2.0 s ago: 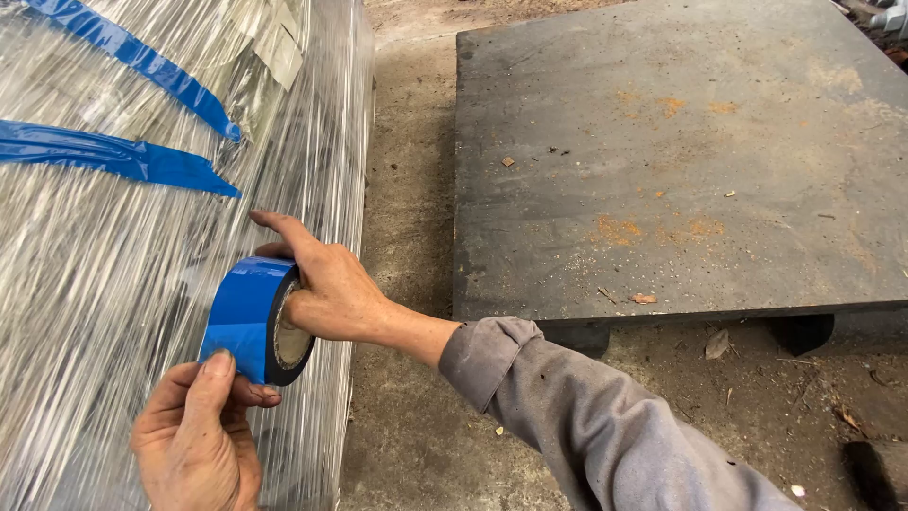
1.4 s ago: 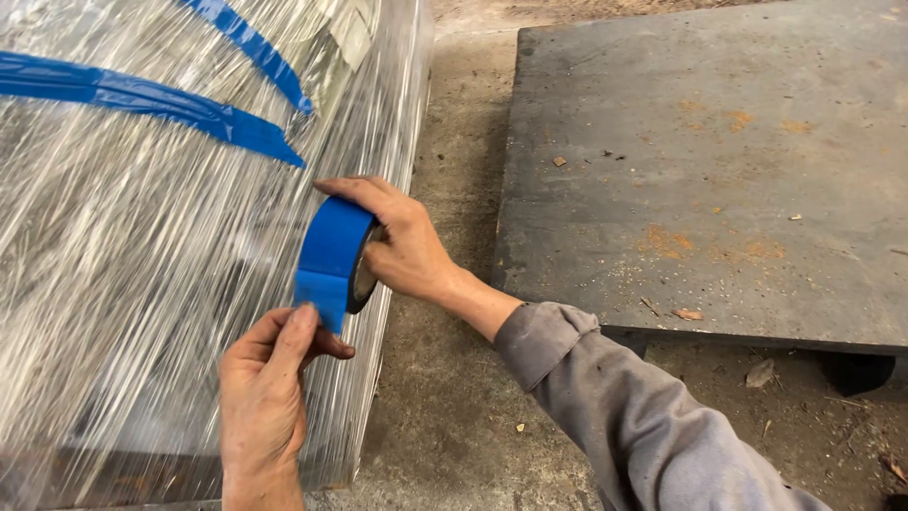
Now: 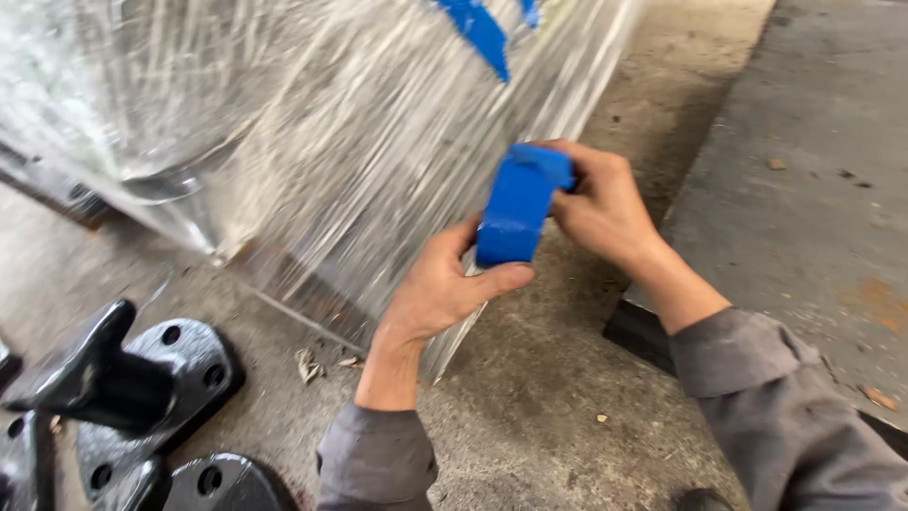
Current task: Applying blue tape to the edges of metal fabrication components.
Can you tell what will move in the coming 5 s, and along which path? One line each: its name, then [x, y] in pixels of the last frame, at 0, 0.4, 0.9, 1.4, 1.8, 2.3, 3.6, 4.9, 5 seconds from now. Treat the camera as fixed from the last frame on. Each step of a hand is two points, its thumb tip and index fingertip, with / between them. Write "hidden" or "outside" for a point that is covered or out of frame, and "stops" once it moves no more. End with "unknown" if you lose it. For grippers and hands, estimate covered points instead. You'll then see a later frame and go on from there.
roll of blue tape: [516, 206] [498, 232] [467, 319] [416, 384] [377, 394] [333, 378] [334, 381] [329, 373] [328, 371]
left hand: [528, 275]/[516, 221] [461, 233]/[489, 213] [473, 366]/[468, 337] [438, 424]/[419, 408] [395, 419]/[375, 421] [369, 404]/[345, 392] [361, 410]/[339, 392] [363, 401]/[320, 388] [361, 398]/[317, 385]
right hand: [544, 194]/[523, 151] [538, 237]/[522, 176] [490, 248]/[476, 241] [438, 323]/[431, 316] [402, 334]/[397, 323] [376, 317]/[382, 311] [387, 316]/[391, 332] [383, 355]/[376, 362] [384, 352]/[375, 363]

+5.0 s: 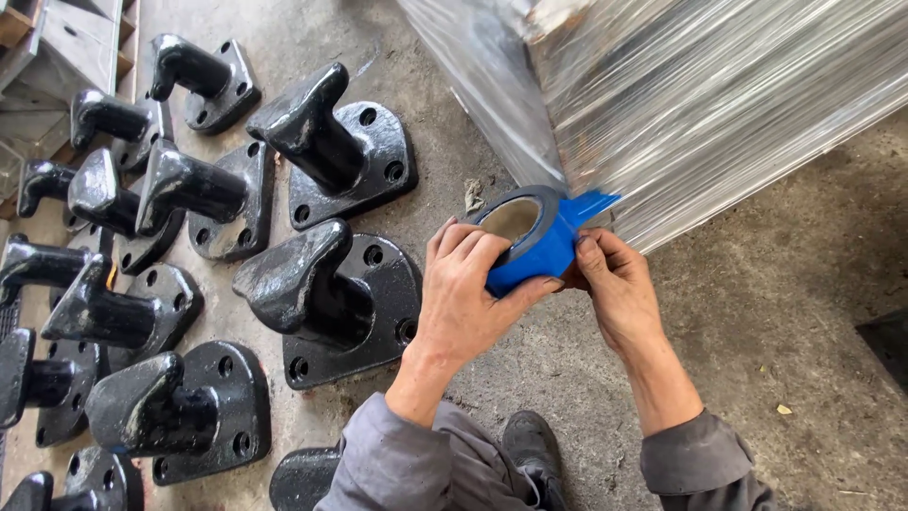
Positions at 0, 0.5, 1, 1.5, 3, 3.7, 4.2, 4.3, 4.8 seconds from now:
roll of blue tape: [521, 237] [511, 241] [513, 246] [526, 277] [540, 321] [541, 298] [545, 292] [546, 292] [536, 286]
left hand: [554, 291]/[511, 253] [540, 285]/[514, 251] [532, 283]/[507, 249] [555, 310]/[525, 288] [555, 303]/[557, 279] [550, 300]/[538, 246] [545, 299]/[541, 249] [543, 298]/[541, 247] [537, 277]/[535, 256]
right hand: [589, 244]/[566, 248] [599, 197]/[576, 241] [599, 208]/[580, 242] [570, 251]/[566, 255] [613, 271]/[619, 262] [590, 269]/[595, 264] [575, 270]/[573, 249] [579, 268]/[577, 248] [581, 281]/[584, 274]

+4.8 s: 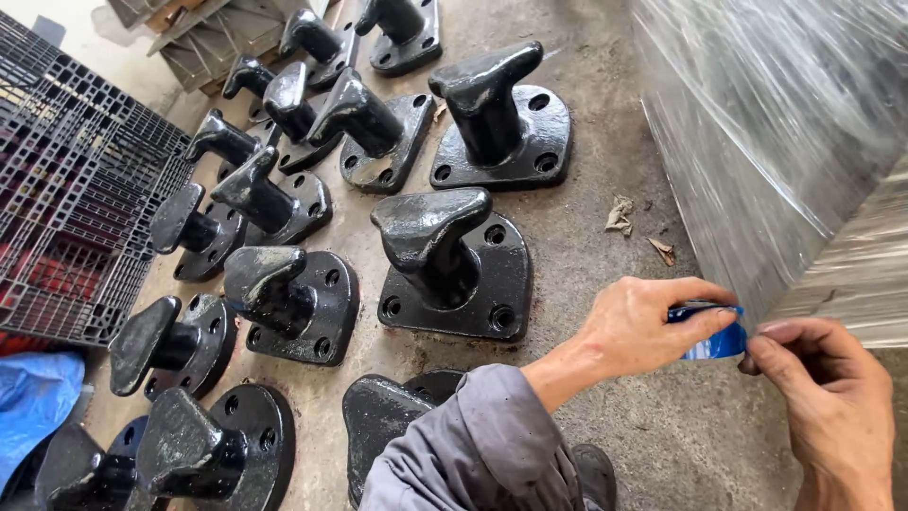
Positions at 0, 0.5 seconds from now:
left hand: [729, 322]/[726, 300] [725, 296]/[718, 295]
right hand: [757, 347]/[761, 341] [733, 369]/[757, 304]

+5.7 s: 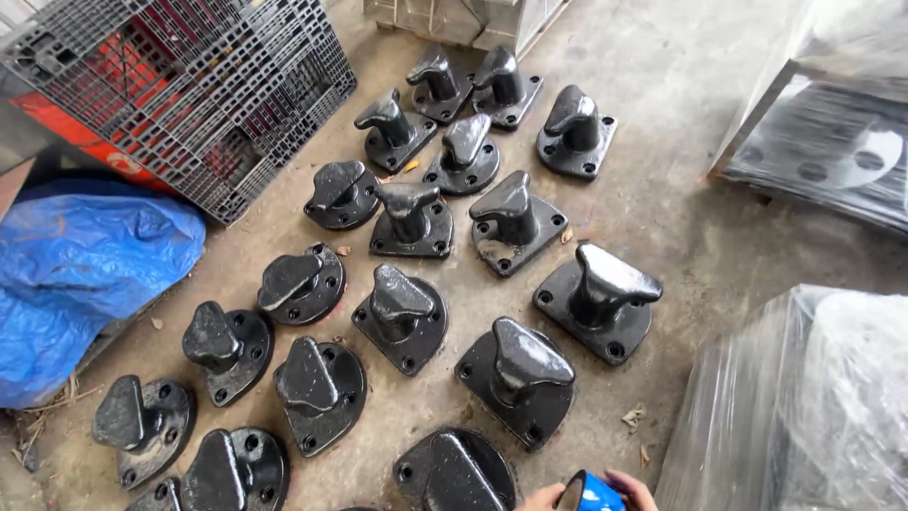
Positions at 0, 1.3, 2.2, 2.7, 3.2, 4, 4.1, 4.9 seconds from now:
roll of blue tape: hidden [740, 69] outside outside outside outside outside outside

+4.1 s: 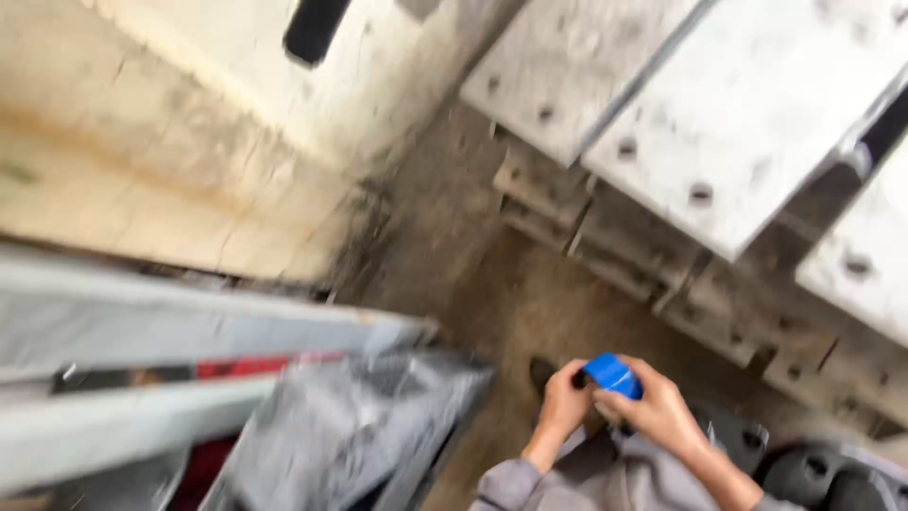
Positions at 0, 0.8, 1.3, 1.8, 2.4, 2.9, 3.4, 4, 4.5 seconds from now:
roll of blue tape: [610, 382] [447, 224] [443, 128] [439, 43] [522, 110] [525, 108] [522, 89] [519, 99] [515, 114]
left hand: [586, 382]/[585, 366] [451, 228]/[454, 233] unknown
right hand: [592, 406]/[602, 371] [526, 225]/[529, 229] [461, 176]/[466, 182] unknown

